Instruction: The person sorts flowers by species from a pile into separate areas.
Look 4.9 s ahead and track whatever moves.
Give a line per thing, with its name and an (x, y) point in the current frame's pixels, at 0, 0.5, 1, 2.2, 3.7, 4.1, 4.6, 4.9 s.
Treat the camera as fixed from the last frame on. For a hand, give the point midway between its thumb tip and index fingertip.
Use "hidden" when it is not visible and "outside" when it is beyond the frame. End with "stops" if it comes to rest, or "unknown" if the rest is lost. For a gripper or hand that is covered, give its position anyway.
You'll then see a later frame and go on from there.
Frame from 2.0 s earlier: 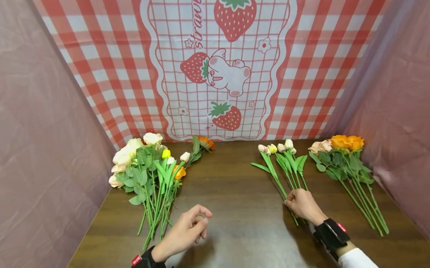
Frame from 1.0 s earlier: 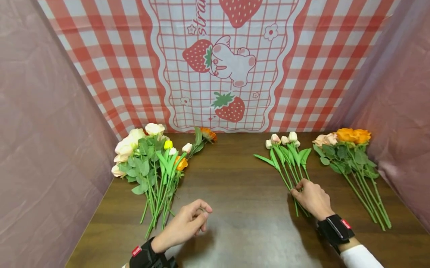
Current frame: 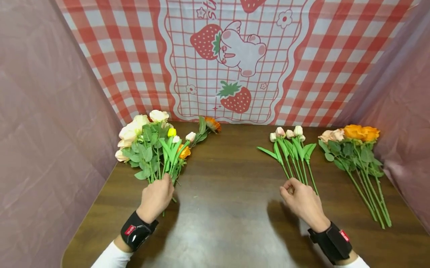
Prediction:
pink and white tulip: (177, 160) (175, 160) (174, 159) (243, 147) (299, 157) stops
left hand: (175, 185) (169, 196) (169, 192) (240, 190) (203, 192) (181, 181) (169, 186) (169, 186)
right hand: (286, 188) (281, 190) (275, 193) (243, 189) (310, 182) (309, 181) (292, 180) (283, 184)

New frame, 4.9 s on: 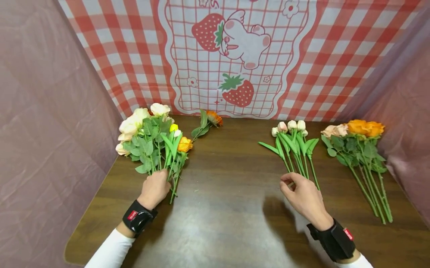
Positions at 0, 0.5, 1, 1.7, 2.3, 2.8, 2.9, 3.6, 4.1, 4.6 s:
white tulip: (173, 158) (169, 159) (220, 143) (268, 156) (305, 155) (298, 155) stops
yellow tulip: (168, 159) (168, 159) (168, 159) (168, 159) (168, 159) (168, 159) (168, 159) (168, 159) (170, 163) (169, 145)
left hand: (171, 181) (172, 171) (221, 175) (258, 189) (220, 191) (195, 180) (191, 179) (168, 177) (165, 179) (171, 169)
right hand: (285, 180) (268, 188) (233, 196) (267, 194) (314, 177) (314, 181) (314, 181) (286, 188) (280, 192) (275, 194)

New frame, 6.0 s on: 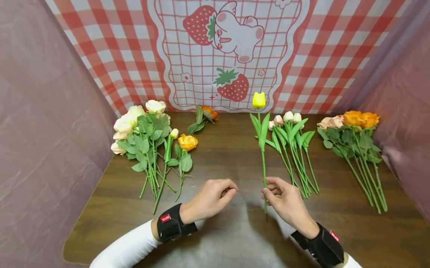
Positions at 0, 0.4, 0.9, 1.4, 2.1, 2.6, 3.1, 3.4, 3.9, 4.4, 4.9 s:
yellow tulip: (263, 149) (288, 145) (279, 151) (273, 152) stops
dark orange daisy: (192, 131) (192, 131) (192, 131) (192, 131) (192, 131) (192, 131) (192, 131) (192, 132) (184, 129) (188, 128) (196, 112)
left hand: (240, 191) (228, 195) (226, 200) (223, 200) (189, 167) (180, 162) (179, 160) (182, 158) (179, 159) (178, 152) (192, 145)
right hand: (267, 185) (294, 170) (288, 171) (287, 178) (273, 185) (267, 193) (264, 194) (263, 195) (258, 199) (257, 201) (251, 196)

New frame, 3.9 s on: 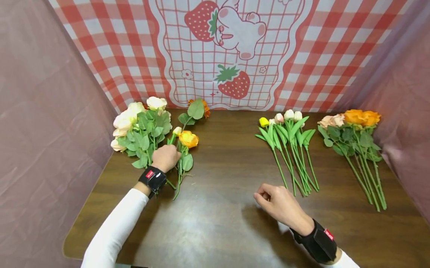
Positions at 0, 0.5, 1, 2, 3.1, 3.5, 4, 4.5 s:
dark orange daisy: (185, 127) (189, 125) (198, 109) (259, 138) (230, 153) stops
left hand: (180, 156) (179, 149) (193, 142) (250, 183) (239, 192) (238, 194) (223, 186) (185, 175)
right hand: (259, 196) (258, 198) (252, 194) (250, 163) (242, 172) (242, 179) (240, 178) (242, 197)

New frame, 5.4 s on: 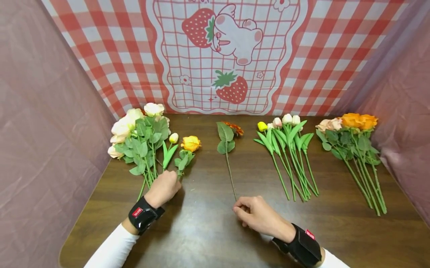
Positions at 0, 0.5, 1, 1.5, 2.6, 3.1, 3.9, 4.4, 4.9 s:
orange rose: (183, 163) (209, 148) (247, 155) (305, 147) (346, 148) (338, 152) stops
left hand: (180, 185) (206, 176) (245, 185) (250, 200) (234, 209) (233, 210) (190, 184) (159, 167) (164, 159)
right hand: (237, 211) (226, 201) (238, 202) (293, 186) (365, 181) (360, 179) (328, 169) (287, 184) (261, 193)

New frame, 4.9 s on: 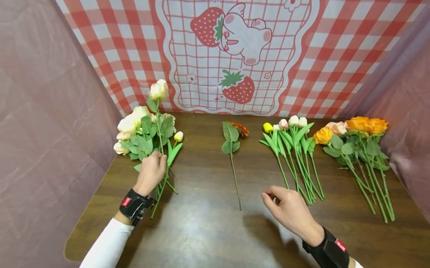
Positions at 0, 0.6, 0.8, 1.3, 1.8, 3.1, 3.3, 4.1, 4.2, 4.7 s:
cream peach rose: (159, 128) (199, 126) (217, 133) (253, 139) (340, 134) (379, 154) stops
cream yellow tulip: (169, 165) (169, 165) (169, 165) (169, 165) (169, 165) (170, 166) (171, 165) (207, 154) (218, 160) (250, 176)
left hand: (169, 158) (215, 173) (231, 183) (237, 192) (218, 189) (171, 177) (173, 175) (212, 172) (223, 178) (254, 196)
right hand: (266, 195) (229, 190) (227, 192) (260, 196) (332, 186) (394, 202) (393, 200) (311, 186) (286, 194) (250, 214)

